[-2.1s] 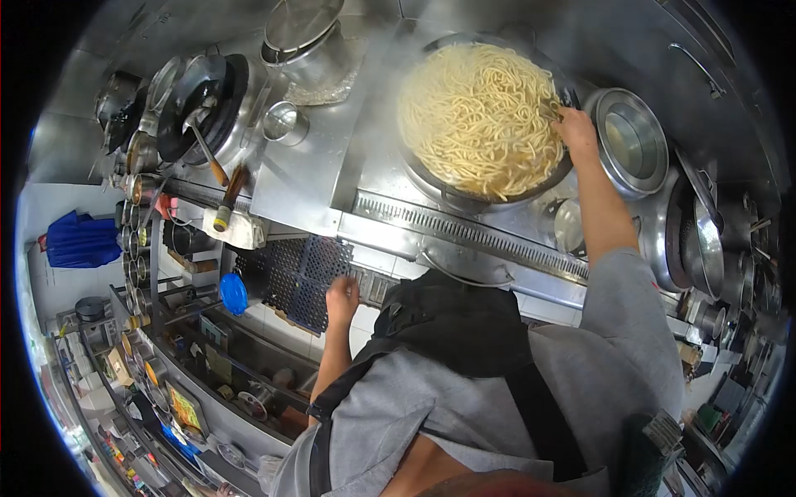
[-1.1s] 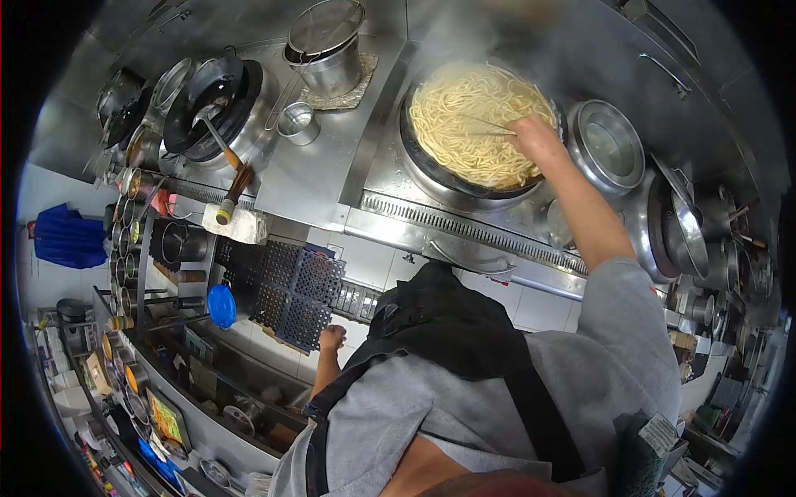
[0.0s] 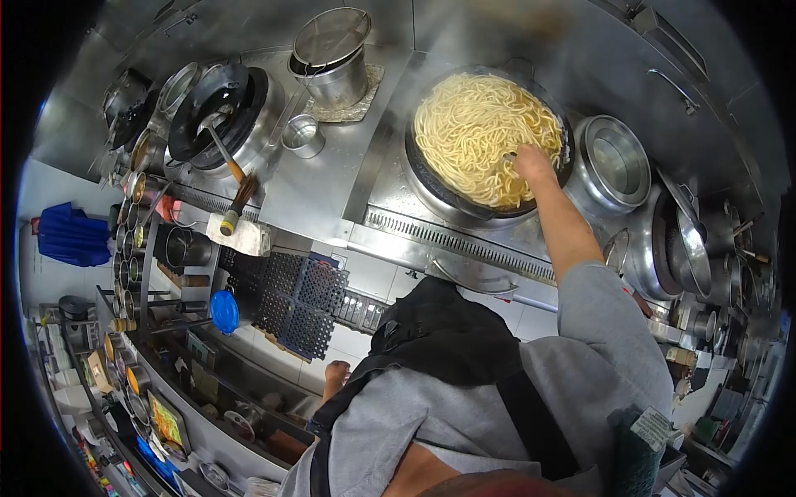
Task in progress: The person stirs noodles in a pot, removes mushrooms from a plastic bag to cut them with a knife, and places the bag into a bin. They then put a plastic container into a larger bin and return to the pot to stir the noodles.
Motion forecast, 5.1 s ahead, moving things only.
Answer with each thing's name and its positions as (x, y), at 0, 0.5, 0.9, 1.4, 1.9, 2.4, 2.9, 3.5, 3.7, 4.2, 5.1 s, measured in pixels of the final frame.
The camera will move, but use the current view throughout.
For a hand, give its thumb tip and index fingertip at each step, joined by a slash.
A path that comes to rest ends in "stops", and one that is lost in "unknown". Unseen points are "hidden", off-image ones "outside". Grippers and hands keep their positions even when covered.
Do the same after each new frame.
metal tongs: (511, 158) (523, 138) (547, 124) (518, 90) (479, 108) (453, 103) (311, 129) (301, 138) (301, 138) (301, 138) hidden
left hand: (346, 361)/(349, 362) (354, 342)/(354, 339) (355, 338)/(356, 338) (354, 341)/(354, 341) (353, 358)/(354, 359) (338, 351)/(339, 351) (365, 421)/(367, 419) (322, 389)/(326, 387) (308, 364)/(311, 364) (341, 400)/(339, 399) (267, 372)/(270, 373)
right hand: (524, 154)/(521, 154) (536, 129)/(532, 130) (566, 121)/(564, 117) (520, 84)/(525, 80) (498, 110)/(502, 107) (471, 115)/(475, 106) (311, 139)/(318, 127) (471, 330)/(473, 325) (506, 324)/(510, 322) (428, 336)/(429, 331) (278, 267)/(286, 265)

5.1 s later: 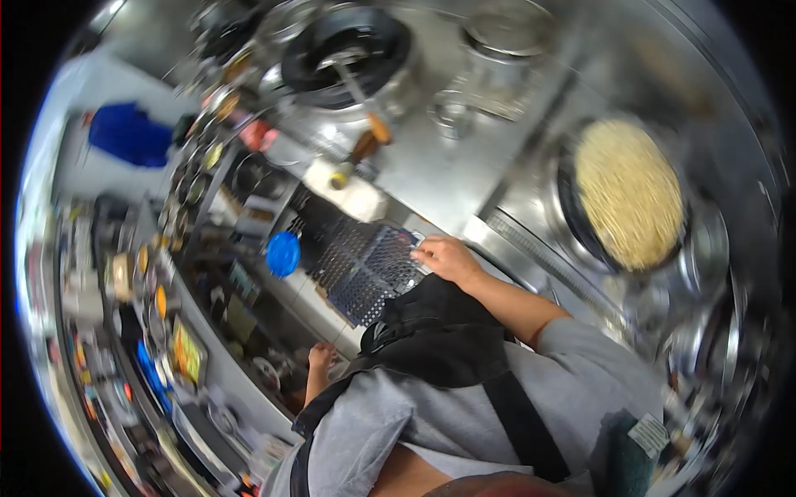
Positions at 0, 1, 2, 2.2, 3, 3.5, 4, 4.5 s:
long ladle with wooden handle: (354, 92) (346, 80) (277, 20) (275, 12) (316, 49) (317, 73) hidden hidden
left hand: (331, 341)/(333, 343) (267, 321)/(269, 322) (235, 260)/(236, 261) (232, 257)/(235, 256) (246, 294)/(249, 295) (247, 269)/(250, 274) (268, 316)/(273, 317) (360, 358)/(367, 361)
right hand: (414, 255)/(419, 253) (371, 116)/(379, 108) (274, 24)/(277, 26) (274, 16)/(276, 18) (326, 74)/(330, 75) (340, 107)/(340, 92) (234, 168)/(233, 165) (230, 225)/(232, 224)

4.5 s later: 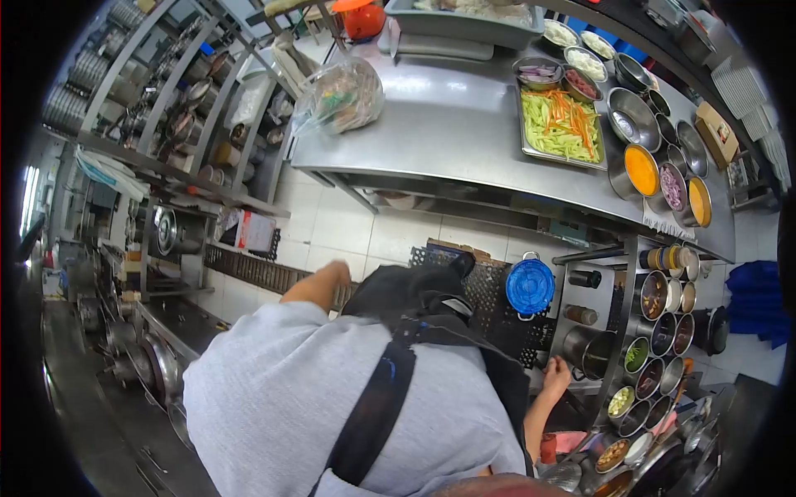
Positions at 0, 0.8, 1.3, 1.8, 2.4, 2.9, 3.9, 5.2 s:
large clear plastic bag of produce: (340, 97) (340, 97) (342, 97) (352, 93) (352, 93) (352, 93) (351, 101) (359, 102)
knife with orange handle: hidden hidden hidden hidden hidden (316, 39) (442, 140) (382, 71)
clear mushroom packet with green label: hidden (318, 88) (318, 88) hidden hidden hidden (336, 91) (358, 107)
left hand: (344, 281)/(340, 278) (367, 109)/(372, 98) (347, 109)/(354, 102) (392, 63)/(394, 55) (379, 33)/(378, 34) (306, 65)/(306, 69) (319, 91)/(316, 85) (338, 56)/(340, 55)
right hand: (551, 357)/(554, 354) (418, 214)/(426, 210) (380, 133)/(393, 129) (450, 184)/(460, 185) (470, 179)/(481, 180) (393, 96)/(401, 78) (437, 186)/(463, 169) (347, 107)/(380, 88)

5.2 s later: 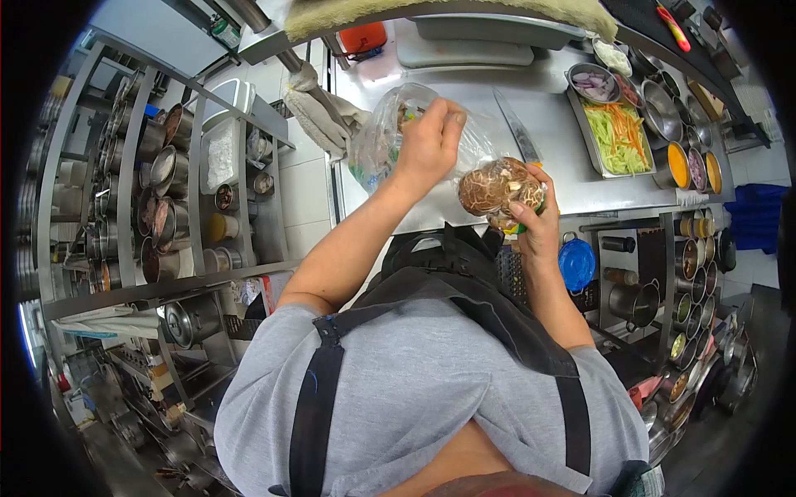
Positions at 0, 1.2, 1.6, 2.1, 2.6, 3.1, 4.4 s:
knife with orange handle: (521, 137) (521, 137) (521, 137) (525, 143) (540, 175) (524, 195) (525, 174)
clear mushroom packet with green label: (500, 189) (466, 202) (485, 191) (485, 158) (483, 135) (480, 138) (499, 158)
left hand: (462, 116)/(458, 111) (480, 166)/(483, 157) (476, 181)/(472, 166) (480, 123)/(474, 123) (474, 104)/(467, 104) (482, 110)/(477, 107) (481, 129)/(477, 127)
right hand: (511, 204)/(526, 163) (495, 191)/(494, 178) (514, 180)/(511, 173) (535, 192)/(545, 168) (545, 228)/(556, 199) (551, 250)/(555, 221) (561, 220)/(563, 198)

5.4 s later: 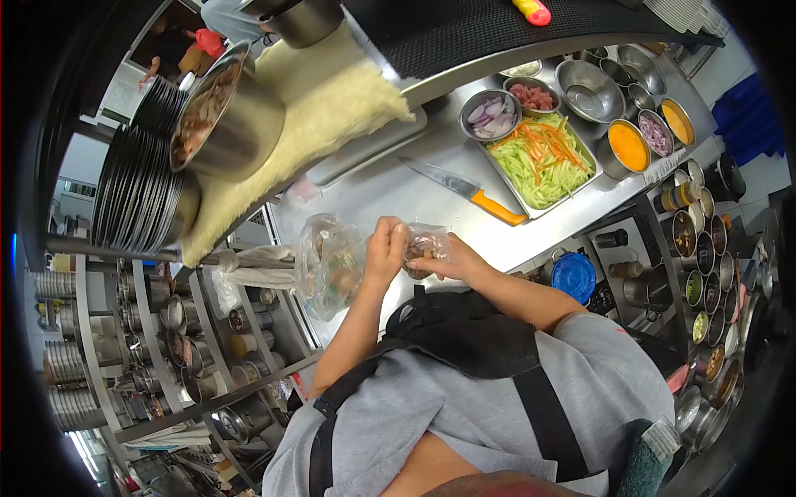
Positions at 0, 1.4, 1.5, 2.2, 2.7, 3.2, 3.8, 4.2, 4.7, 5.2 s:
clear mushroom packet with green label: (424, 251) (412, 213) (416, 210) (410, 215) (413, 209) (399, 192) (398, 197) (403, 190) (413, 192) (442, 169)
left hand: (400, 224)/(400, 226) (405, 213)/(402, 209) (406, 214)/(405, 209) (387, 217)/(392, 217) (399, 219)/(393, 216) (365, 205)/(367, 211) (365, 194)/(365, 200) (366, 181)/(365, 188) (400, 159)/(397, 158) (396, 194)/(398, 188)
right hand: (414, 261)/(417, 252) (430, 211)/(431, 187) (426, 221)/(428, 202) (433, 215)/(428, 201) (436, 210)/(433, 206) (426, 166)/(421, 165) (422, 163)/(417, 161) (431, 156)/(426, 153) (407, 174)/(404, 150) (461, 123)/(457, 124)

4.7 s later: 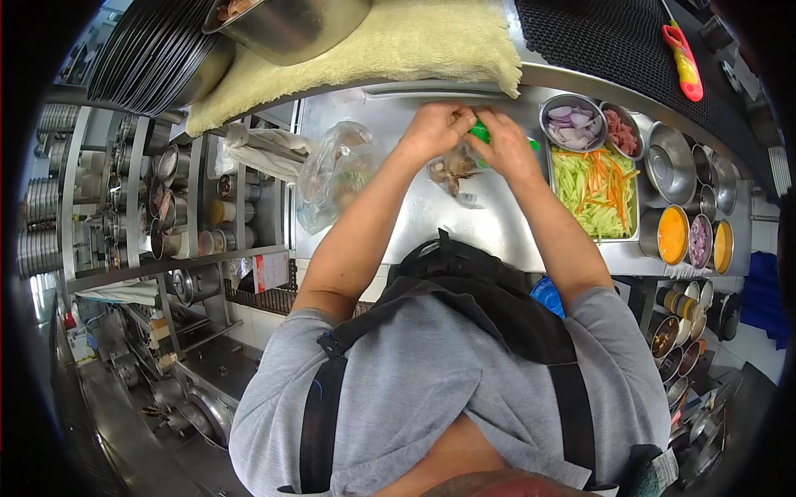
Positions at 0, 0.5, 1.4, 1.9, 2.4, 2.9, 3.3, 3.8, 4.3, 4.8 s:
clear mushroom packet with green label: (463, 155) (502, 148) (476, 183) (460, 191) (437, 207) (428, 215) (426, 211) (418, 218) (424, 218) (441, 211)
cluster of brown shiitake mushrooms: hidden (444, 171) (450, 163) stops
left hand: (468, 116)/(464, 113) (443, 144)/(448, 139) (431, 160)/(444, 146) (468, 191)/(474, 178) (475, 190)/(474, 158) (460, 212)/(468, 181) (459, 200)/(461, 175) (450, 199)/(451, 182) (438, 190)/(456, 180) (464, 217)/(470, 183)
right hand: (467, 134)/(477, 109) (548, 118)/(542, 114) (531, 143)/(518, 138) (524, 152)/(509, 145) (479, 188)/(473, 175) (473, 192)/(472, 193) (468, 191)/(468, 195) (460, 211)/(462, 199) (472, 206)/(471, 211) (488, 196)/(486, 197)

